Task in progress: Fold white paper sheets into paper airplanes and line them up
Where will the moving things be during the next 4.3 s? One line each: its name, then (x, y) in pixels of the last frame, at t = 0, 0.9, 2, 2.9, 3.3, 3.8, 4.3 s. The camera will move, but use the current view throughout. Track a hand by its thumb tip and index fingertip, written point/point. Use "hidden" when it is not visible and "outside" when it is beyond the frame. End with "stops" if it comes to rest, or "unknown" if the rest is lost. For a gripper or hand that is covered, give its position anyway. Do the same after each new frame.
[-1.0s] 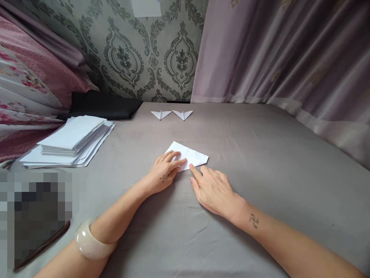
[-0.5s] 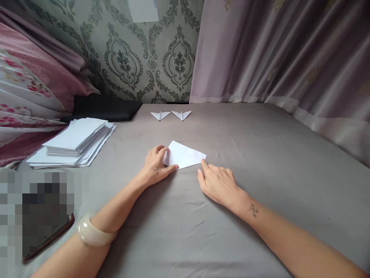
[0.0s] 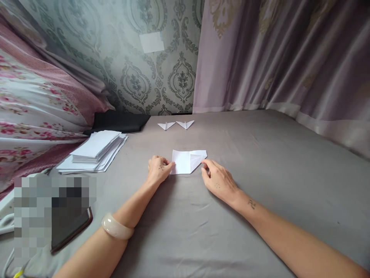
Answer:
left hand: (173, 163)/(171, 168) (176, 181)/(182, 168) (194, 172)/(195, 176) (193, 169)/(187, 173) (194, 169)/(186, 172) (193, 167)/(187, 168) (186, 164)/(185, 166)
right hand: (205, 169)/(201, 165) (200, 168)/(195, 169) (211, 174)/(200, 180) (214, 174)/(204, 182) (214, 173)/(201, 177) (210, 175)/(199, 178) (211, 175)/(198, 178)

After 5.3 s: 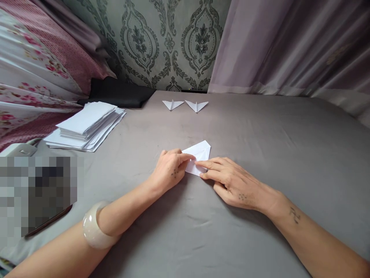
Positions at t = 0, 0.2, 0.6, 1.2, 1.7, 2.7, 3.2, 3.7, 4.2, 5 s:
folded white paper sheet: (197, 157) (196, 157) (197, 156) (196, 156) (195, 156) (189, 159) (189, 159) (190, 160) (196, 157) (194, 158)
left hand: (186, 159)/(195, 160) (186, 159)/(195, 160) (185, 159)/(194, 160) (187, 157)/(193, 158) (186, 158)/(192, 158) (208, 209)/(203, 173) (206, 208)/(191, 172) (190, 188)/(178, 164) (187, 165)/(190, 165) (188, 172)/(191, 170)
right hand: (219, 181)/(201, 182) (217, 180)/(201, 184) (214, 177)/(204, 186) (211, 178)/(204, 185) (211, 178)/(203, 184) (208, 177)/(193, 175) (209, 178)/(194, 175) (205, 182)/(194, 177) (199, 185)/(190, 168) (207, 176)/(195, 163)

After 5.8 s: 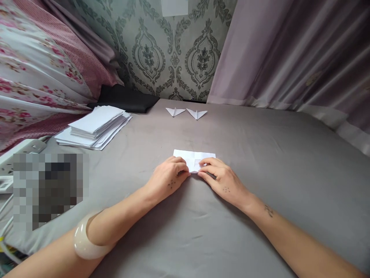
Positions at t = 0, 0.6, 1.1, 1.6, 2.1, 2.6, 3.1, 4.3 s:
left hand: (189, 172)/(188, 177) (189, 170)/(188, 173) (187, 169)/(188, 174) (188, 168)/(188, 174) (189, 169)/(187, 174) (189, 169)/(187, 174) (189, 170)/(186, 174) (182, 185)/(187, 182)

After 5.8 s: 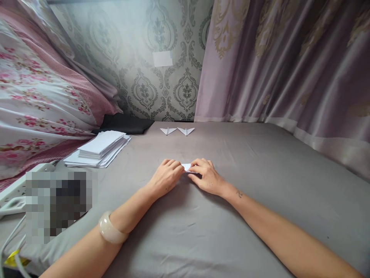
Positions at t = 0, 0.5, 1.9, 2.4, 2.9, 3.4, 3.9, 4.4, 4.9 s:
folded white paper sheet: (187, 168) (194, 188) (191, 186) stops
left hand: (183, 172)/(183, 174) (188, 175)/(186, 183) (182, 177)/(189, 177) stops
right hand: (190, 175)/(188, 175) (193, 171)/(193, 176) (194, 173)/(193, 176) (195, 174)/(194, 179) (198, 177)/(195, 180) (199, 177)/(195, 181) (194, 174)/(193, 177) (193, 172)/(191, 174) (195, 174)/(194, 179)

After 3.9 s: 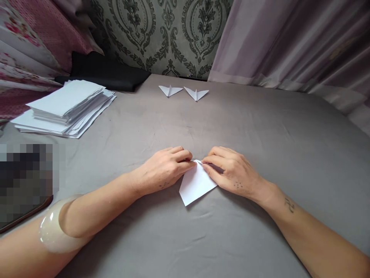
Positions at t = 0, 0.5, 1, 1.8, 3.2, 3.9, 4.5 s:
folded white paper sheet: (196, 182) (198, 181) (197, 182) (197, 182) (203, 181) (255, 197) (248, 182)
left hand: (187, 167)/(195, 167) (187, 167)/(198, 163) (186, 166)/(197, 163) (188, 166)/(199, 163) (205, 171)/(199, 167) (237, 192)/(227, 176) (232, 181)/(219, 184)
right hand: (207, 164)/(204, 167) (205, 161)/(201, 163) (208, 164)/(204, 169) (211, 170)/(207, 171) (251, 172)/(236, 172) (248, 185)/(235, 180) (263, 168)/(251, 160)

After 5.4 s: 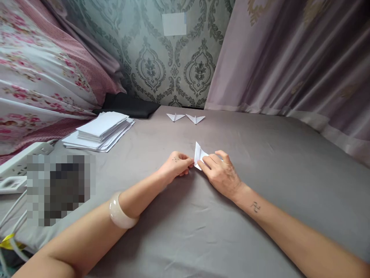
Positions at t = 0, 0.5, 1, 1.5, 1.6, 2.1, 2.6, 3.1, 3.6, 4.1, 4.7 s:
left hand: (194, 159)/(191, 165) (192, 170)/(195, 173) (197, 168)/(194, 172) (196, 168)/(192, 173) (196, 168)/(192, 173) (193, 170)/(193, 175) (191, 169)/(196, 174) (192, 171)/(195, 175) (194, 174)/(196, 174) (195, 174)/(197, 175) (195, 174)/(201, 174)
right hand: (207, 164)/(200, 165) (205, 172)/(202, 171) (205, 173)/(201, 171) (203, 170)/(202, 172) (204, 169)/(201, 172) (204, 164)/(202, 168) (203, 163)/(203, 167) (202, 164)/(204, 168) (202, 163)/(203, 168) (202, 163)/(203, 168) (215, 161)/(224, 171)

